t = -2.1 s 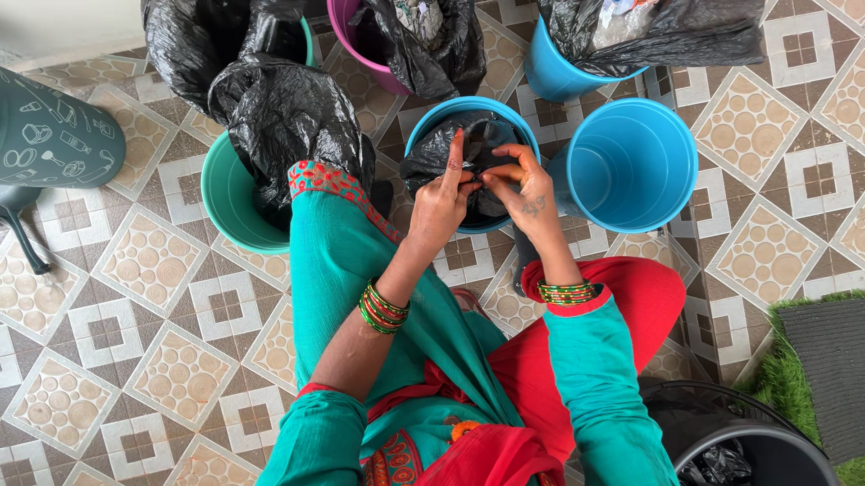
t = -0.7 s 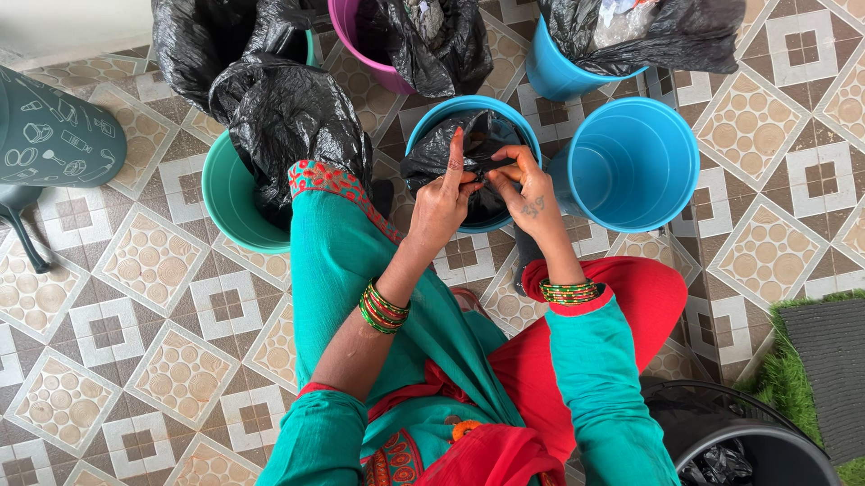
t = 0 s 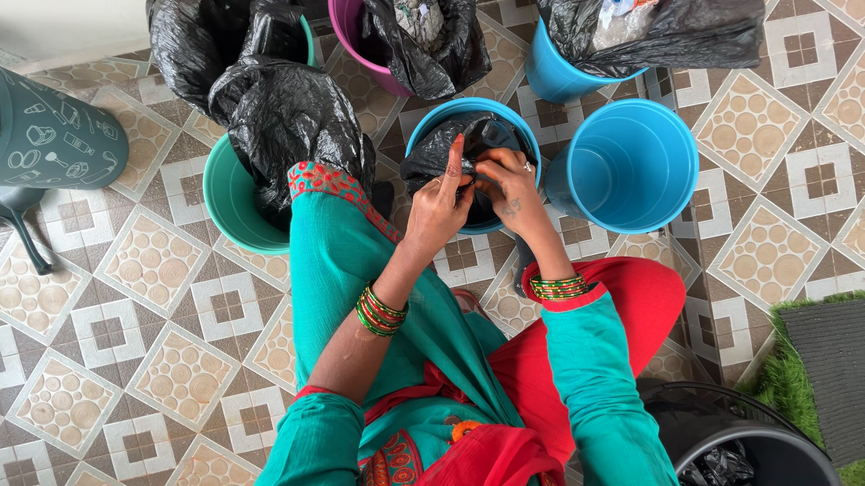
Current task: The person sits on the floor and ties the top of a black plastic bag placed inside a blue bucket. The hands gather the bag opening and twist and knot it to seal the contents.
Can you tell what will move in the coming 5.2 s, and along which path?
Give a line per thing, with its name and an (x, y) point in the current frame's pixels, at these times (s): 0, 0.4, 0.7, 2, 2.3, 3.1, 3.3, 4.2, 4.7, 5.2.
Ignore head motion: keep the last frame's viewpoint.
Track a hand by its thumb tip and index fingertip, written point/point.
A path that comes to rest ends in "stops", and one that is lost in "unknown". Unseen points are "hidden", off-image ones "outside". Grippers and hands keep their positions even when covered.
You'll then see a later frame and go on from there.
black plastic garbage bag: (464, 153) (463, 153) (463, 152) (465, 148) (465, 148) (495, 156) stops
left hand: (468, 190)/(457, 137) (464, 193)/(446, 143) (469, 190)/(446, 145) (467, 188)/(441, 143) (464, 189)/(441, 145) (460, 184)/(441, 141) (463, 186)/(443, 144) (466, 191)/(448, 145) (470, 195)/(462, 149) (470, 190)/(451, 143)
right hand: (481, 186)/(476, 170) (482, 192)/(486, 182) (483, 188)/(482, 181) (484, 203)/(486, 191) (480, 219)/(485, 206) (594, 183)/(641, 162) (555, 165)/(568, 143) (482, 189)/(483, 179) (485, 189)/(486, 185) (490, 195)/(480, 184)

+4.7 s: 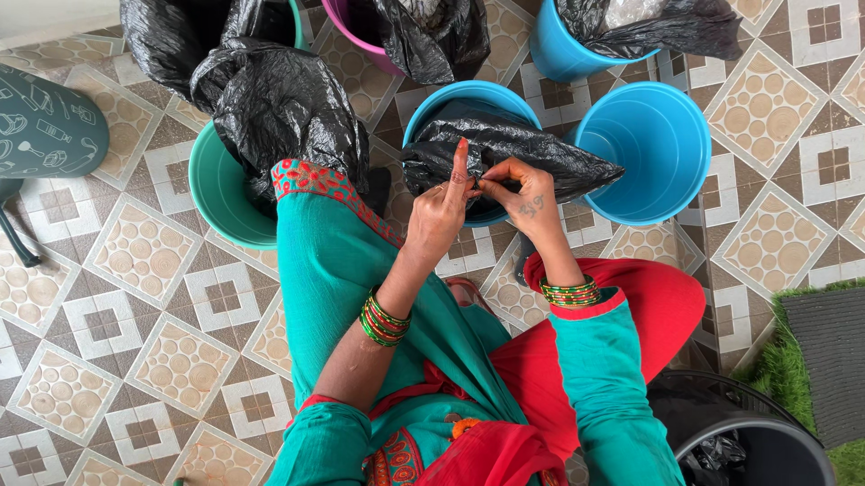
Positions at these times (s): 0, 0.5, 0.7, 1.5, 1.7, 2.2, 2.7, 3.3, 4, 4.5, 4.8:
left hand: (469, 189)/(461, 143) (469, 185)/(449, 137) (471, 186)/(444, 136) (472, 186)/(453, 140) (473, 186)/(455, 141) (475, 187)/(449, 141) (475, 186)/(455, 138) (473, 193)/(459, 141) stops
right hand: (485, 183)/(486, 178) (491, 190)/(480, 178) (492, 190)/(481, 179) (488, 184)/(498, 165) (489, 184)/(498, 168) (500, 178)/(501, 165) (494, 188)/(491, 177) (489, 185)/(492, 173) (488, 177)/(489, 166) (488, 188)/(493, 167) (493, 193)/(493, 183)

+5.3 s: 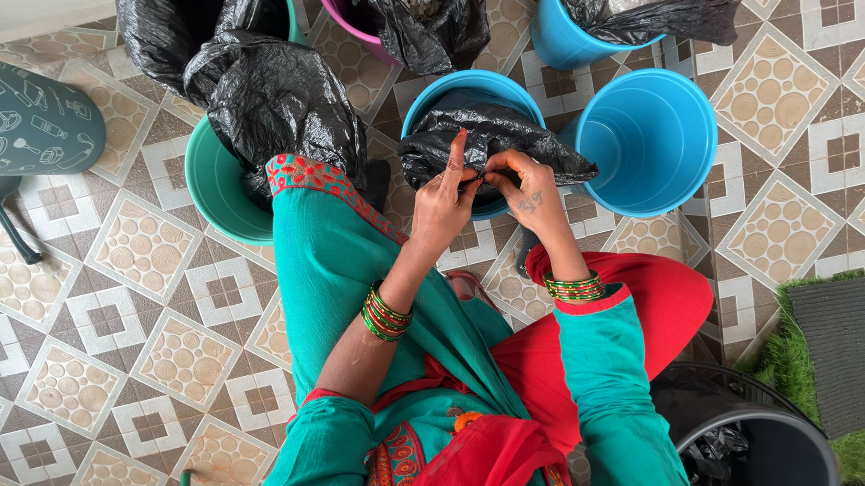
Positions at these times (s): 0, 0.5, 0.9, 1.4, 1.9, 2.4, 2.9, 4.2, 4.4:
left hand: (474, 184)/(457, 132) (474, 182)/(446, 130) (470, 180)/(446, 131) (466, 179)/(452, 132) (470, 180)/(446, 129) (472, 179)/(438, 123) (469, 179)/(443, 124) (481, 180)/(451, 123) (484, 184)/(453, 123)

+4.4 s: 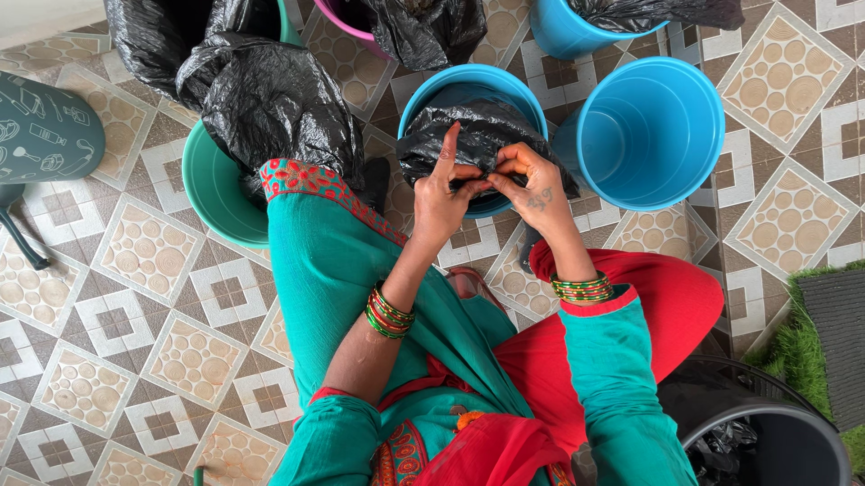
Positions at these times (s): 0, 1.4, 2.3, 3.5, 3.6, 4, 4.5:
left hand: (485, 184)/(452, 123) (476, 181)/(433, 128) (479, 179)/(470, 162) (478, 180)/(475, 170) (481, 181)/(477, 170) (479, 182)/(467, 148) (476, 181)/(441, 127)

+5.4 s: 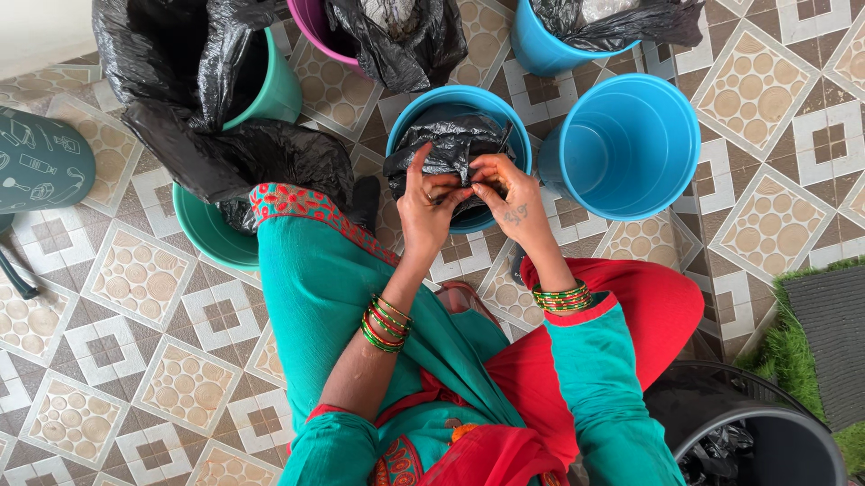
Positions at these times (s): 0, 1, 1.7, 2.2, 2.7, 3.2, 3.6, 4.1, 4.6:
left hand: (468, 191)/(429, 145) (462, 183)/(437, 147) (453, 178)/(433, 148) (458, 178)/(434, 147) (460, 178)/(431, 145) (453, 178)/(430, 147) (452, 178)/(431, 147) (455, 190)/(437, 158) (459, 195)/(440, 169)
right hand: (474, 187)/(475, 165) (477, 184)/(480, 161) (470, 188)/(472, 177) (467, 182)/(468, 174) (469, 187)/(465, 169) (473, 206)/(480, 196) (475, 207)/(477, 179) (485, 175)/(454, 155) (523, 149)/(522, 141)

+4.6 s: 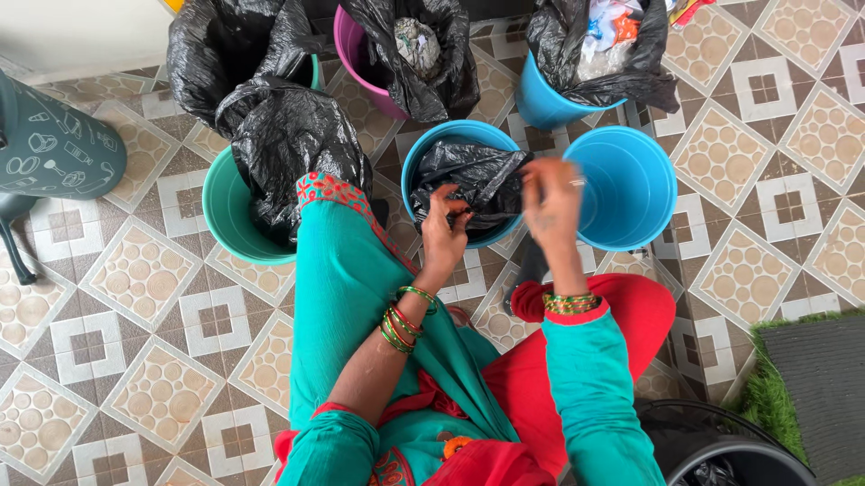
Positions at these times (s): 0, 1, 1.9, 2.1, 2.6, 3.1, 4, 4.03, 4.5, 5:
right hand: (528, 175)/(527, 167) (482, 208)/(480, 200) (480, 211)/(478, 200) (483, 210)/(479, 202) (493, 206)/(487, 191) (490, 194)/(492, 188) (497, 190)/(498, 179) (494, 193)/(493, 183) (483, 202)/(479, 192) (484, 204)/(473, 195)

